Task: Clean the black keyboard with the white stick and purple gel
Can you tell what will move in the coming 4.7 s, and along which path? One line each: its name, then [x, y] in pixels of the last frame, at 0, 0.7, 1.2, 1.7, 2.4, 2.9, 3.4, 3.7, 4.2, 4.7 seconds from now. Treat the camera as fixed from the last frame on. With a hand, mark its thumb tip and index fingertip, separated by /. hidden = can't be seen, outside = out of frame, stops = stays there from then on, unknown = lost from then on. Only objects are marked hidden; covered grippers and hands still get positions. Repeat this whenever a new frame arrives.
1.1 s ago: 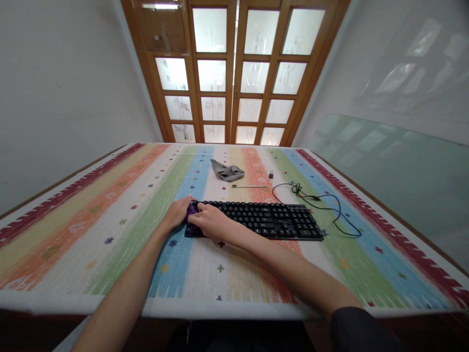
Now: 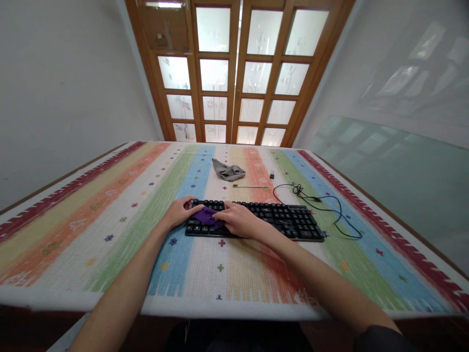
purple cleaning gel: [206, 216] [208, 216] [222, 217] [236, 218] [254, 219] [272, 220] [272, 220] [273, 220] [224, 205] [189, 219]
left hand: [203, 205]/[199, 203] [202, 203]/[200, 203] [201, 204]/[199, 203] [200, 202]/[200, 204] [197, 200]/[198, 206] [194, 196]/[199, 205] [194, 196]/[200, 204] [192, 195]/[199, 204] stops
right hand: [224, 220]/[215, 221] [218, 220]/[208, 218] [234, 222]/[222, 218] [248, 224]/[235, 219] [271, 225]/[254, 220] [288, 226]/[269, 221] [288, 229]/[271, 221] [279, 223]/[273, 223] [228, 209]/[224, 208] [196, 230]/[193, 226]

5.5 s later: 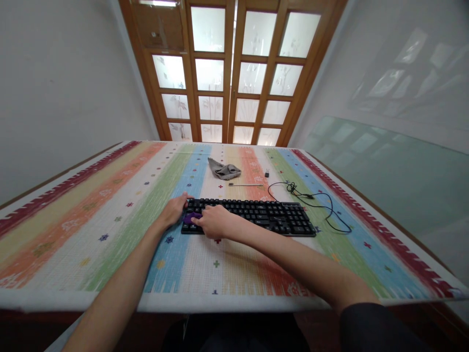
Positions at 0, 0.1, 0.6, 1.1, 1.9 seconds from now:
purple cleaning gel: [191, 219] [192, 219] [202, 219] [211, 220] [220, 220]
right hand: [202, 228]/[194, 223] [208, 231]/[196, 223] [215, 228]/[202, 221] [223, 228]/[211, 222] [235, 229]/[223, 223]

